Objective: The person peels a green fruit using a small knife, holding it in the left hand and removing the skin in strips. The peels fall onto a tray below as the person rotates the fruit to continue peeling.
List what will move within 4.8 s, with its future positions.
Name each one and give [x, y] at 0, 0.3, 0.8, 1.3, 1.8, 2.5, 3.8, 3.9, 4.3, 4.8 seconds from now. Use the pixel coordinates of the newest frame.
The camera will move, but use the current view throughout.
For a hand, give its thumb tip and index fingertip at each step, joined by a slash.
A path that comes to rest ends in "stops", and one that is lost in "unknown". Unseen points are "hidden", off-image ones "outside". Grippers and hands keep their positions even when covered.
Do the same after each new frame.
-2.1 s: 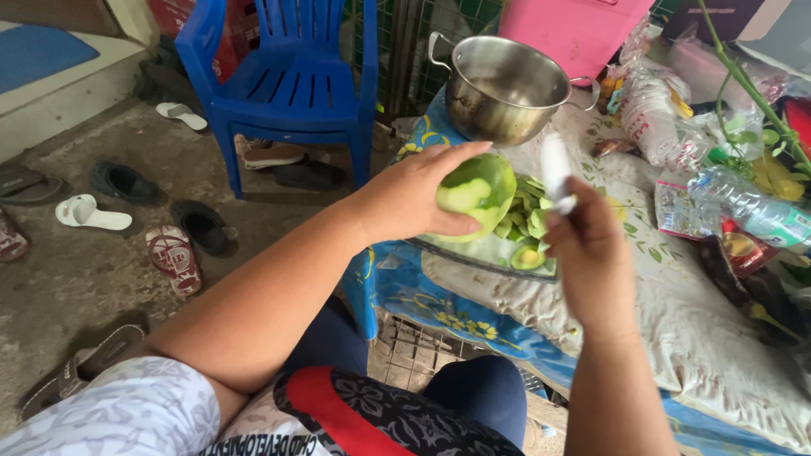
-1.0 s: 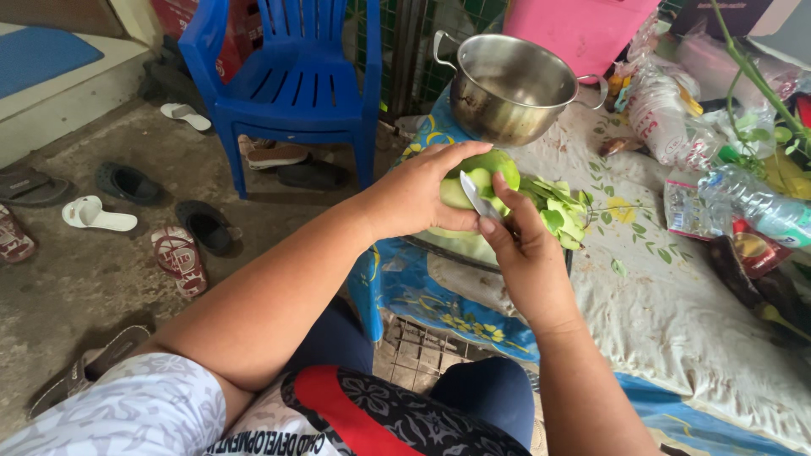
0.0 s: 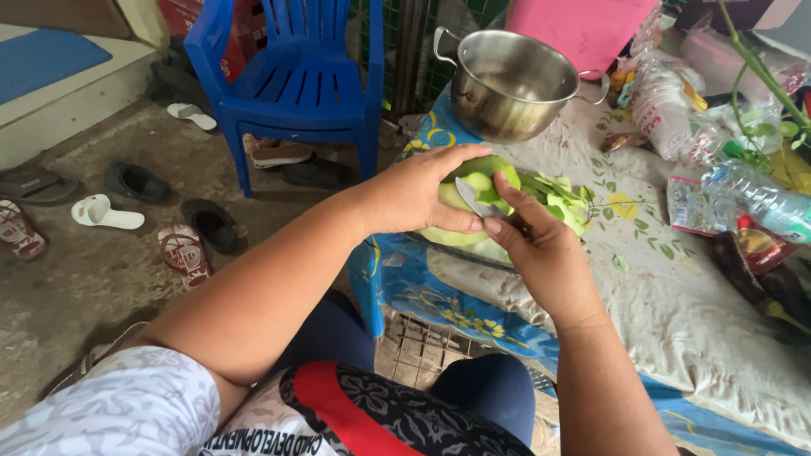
small white-handled knife: [487, 213] [488, 207] [494, 195] [497, 215] [498, 213] [502, 204] [518, 210] [526, 220] [525, 216] [521, 204]
left hand: [475, 231]/[487, 151] [481, 229]/[488, 144] [479, 224]/[489, 145] [484, 245]/[489, 148] [484, 244]/[499, 154] [477, 241]/[495, 153] [480, 246]/[495, 158] [478, 248]/[501, 162] [476, 240]/[494, 158] [477, 234]/[493, 157]
right hand: [484, 225]/[497, 175] [490, 218]/[497, 178] [490, 207]/[488, 177] [493, 232]/[501, 177] [497, 224]/[493, 186] [501, 210]/[495, 179] [518, 211]/[515, 173] [523, 218]/[514, 178] [522, 211]/[512, 176] [521, 205]/[511, 179]

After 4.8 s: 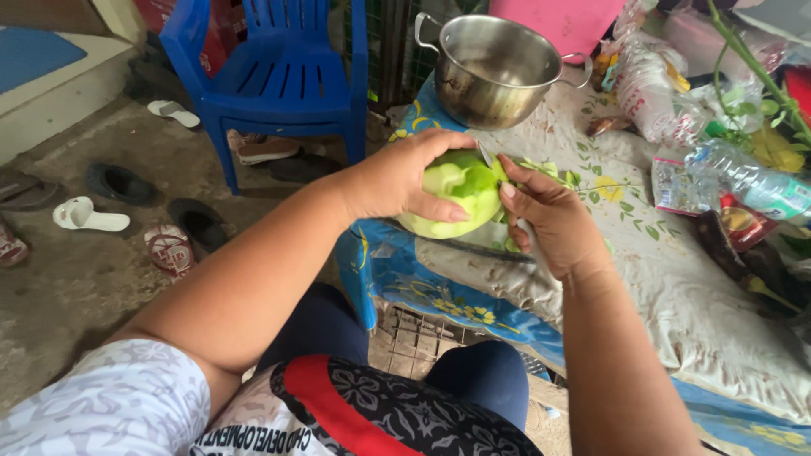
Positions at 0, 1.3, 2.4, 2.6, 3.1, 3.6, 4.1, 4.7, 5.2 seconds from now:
small white-handled knife: [507, 191] [561, 201] [485, 217] [482, 218] [478, 202] [487, 198] [558, 188] [524, 196] [494, 193]
right hand: [507, 191]/[496, 166] [559, 169]/[552, 150] [481, 225]/[518, 170] [479, 224]/[511, 171] [476, 208]/[494, 166] [486, 204]/[490, 167] [545, 186]/[558, 143] [521, 206]/[549, 155] [494, 198]/[496, 170]

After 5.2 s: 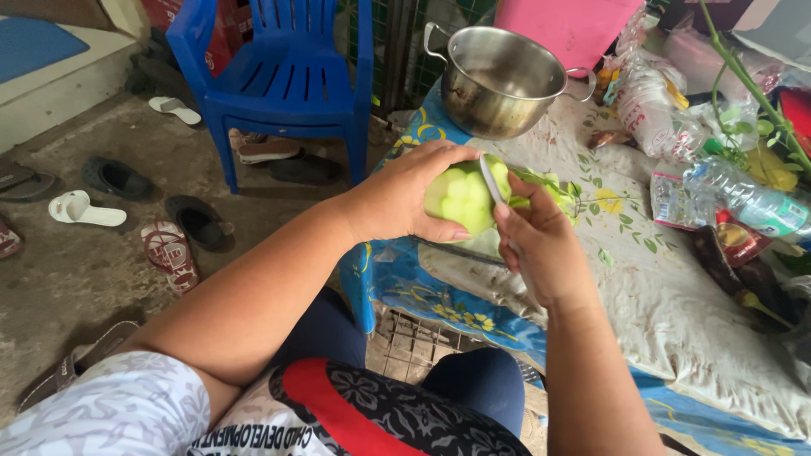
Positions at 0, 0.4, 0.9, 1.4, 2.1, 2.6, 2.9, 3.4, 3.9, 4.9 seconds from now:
green fruit: [465, 198] [465, 195] [470, 193] [471, 193] [467, 194] [477, 198] [480, 209] [484, 211] [490, 208] [504, 212]
small white-handled knife: [499, 203] [504, 200] [565, 222] [570, 210] [486, 228] [534, 185] [559, 185] [571, 183] [502, 241] [511, 243]
left hand: [459, 239]/[475, 153] [462, 236]/[475, 149] [468, 234]/[475, 148] [466, 237]/[477, 151] [465, 233]/[477, 147] [474, 241]/[489, 154] [490, 243]/[488, 167] [488, 254]/[478, 166] [495, 258]/[486, 162] [507, 261]/[501, 171]
right hand: [499, 208]/[501, 179] [507, 203]/[502, 176] [569, 177]/[544, 200] [582, 180]/[572, 186] [484, 236]/[492, 188] [530, 190]/[533, 165] [573, 168]/[556, 203] [548, 200]/[565, 186] [497, 257]/[510, 190] [505, 254]/[515, 205]

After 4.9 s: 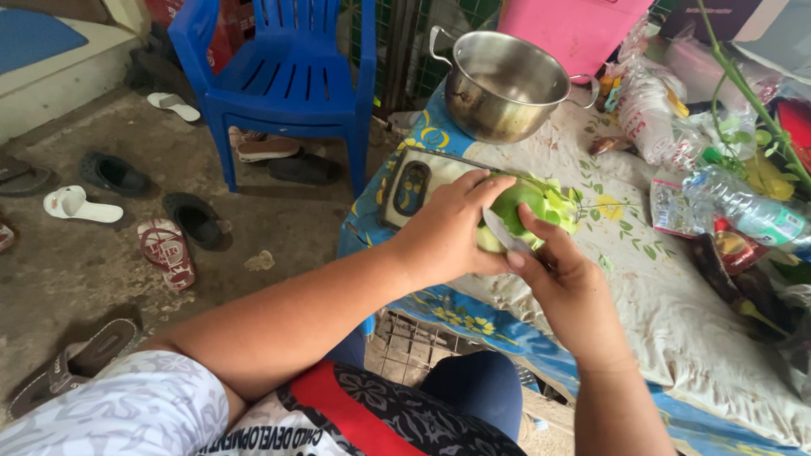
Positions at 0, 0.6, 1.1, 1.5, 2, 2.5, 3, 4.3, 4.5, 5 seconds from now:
green fruit: [509, 217] [503, 214] [500, 214] [499, 212] [500, 217] [477, 216] [475, 216] [473, 219] [473, 217] [481, 210]
small white-handled knife: [516, 247] [508, 220] [507, 234] [505, 219] [513, 221] [504, 231] [497, 213] [512, 220] [511, 209] [507, 214]
left hand: [511, 265]/[507, 176] [508, 259]/[507, 171] [498, 256]/[496, 171] [498, 256]/[507, 167] [492, 257]/[506, 171] [484, 258]/[495, 168] [485, 255]/[496, 167] stops
right hand: [510, 258]/[520, 210] [508, 233]/[511, 205] [508, 247]/[514, 199] [505, 231]/[507, 198] [511, 238]/[513, 197] [505, 249]/[507, 192] [499, 220]/[493, 192] [512, 221]/[503, 189] [511, 212]/[500, 184] [505, 220]/[506, 178]

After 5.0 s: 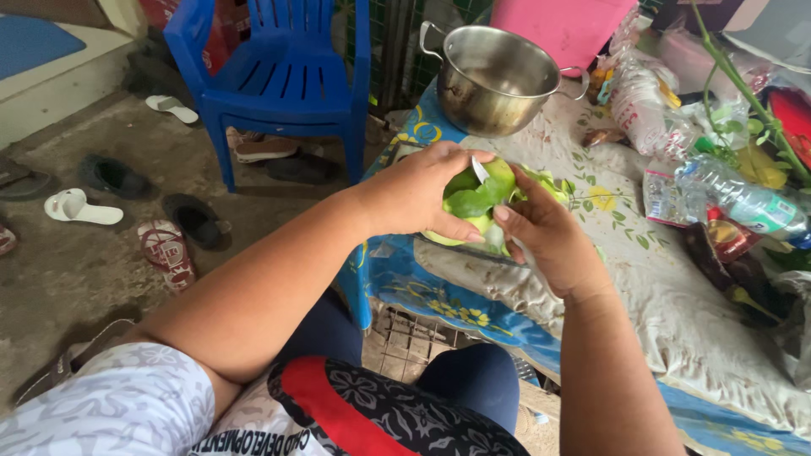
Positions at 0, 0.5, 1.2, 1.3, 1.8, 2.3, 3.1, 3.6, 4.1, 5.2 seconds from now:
small white-handled knife: [501, 205] [506, 209] [516, 207] [515, 205] [517, 193] [516, 185] [552, 183] [603, 176] [506, 214] [485, 193]
long green peel strip: hidden hidden hidden hidden hidden hidden [517, 175] [571, 180] [563, 200] [563, 200]
right hand: [498, 211]/[499, 168] [505, 214]/[506, 175] [516, 207]/[510, 175] [517, 206]/[511, 175] [518, 194]/[513, 171] [517, 193]/[513, 172] [547, 183]/[544, 167] [604, 202]/[605, 159] [515, 234]/[529, 187] [486, 200]/[486, 170]

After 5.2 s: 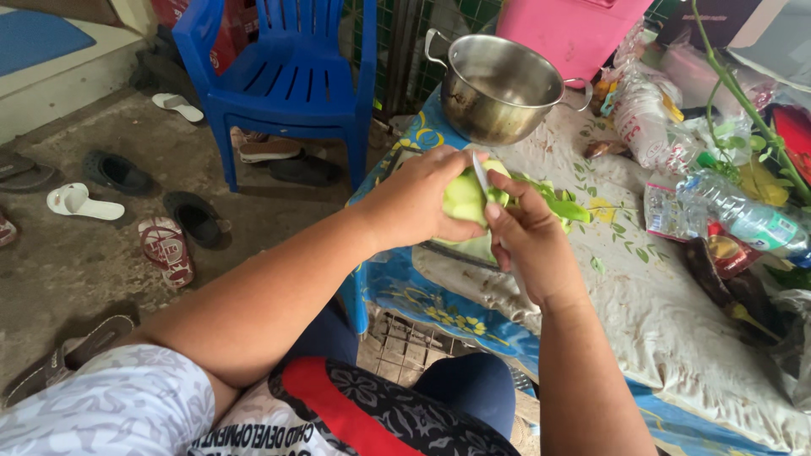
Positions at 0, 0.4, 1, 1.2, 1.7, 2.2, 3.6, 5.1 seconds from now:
small white-handled knife: [489, 200] [494, 218] [491, 206] [490, 208] [502, 200] [518, 197] [493, 216] [532, 200]
left hand: [479, 235]/[485, 154] [470, 241]/[490, 164] [475, 240]/[473, 156] [478, 232]/[477, 153] [482, 233]/[479, 167] [482, 230]/[478, 161] [459, 231]/[465, 158] [483, 253]/[464, 162]
right hand: [490, 207]/[490, 177] [494, 234]/[507, 181] [492, 216]/[500, 177] [492, 222]/[506, 172] [503, 209]/[499, 182] [516, 198]/[509, 175] [492, 225]/[505, 178] [536, 209]/[542, 182]

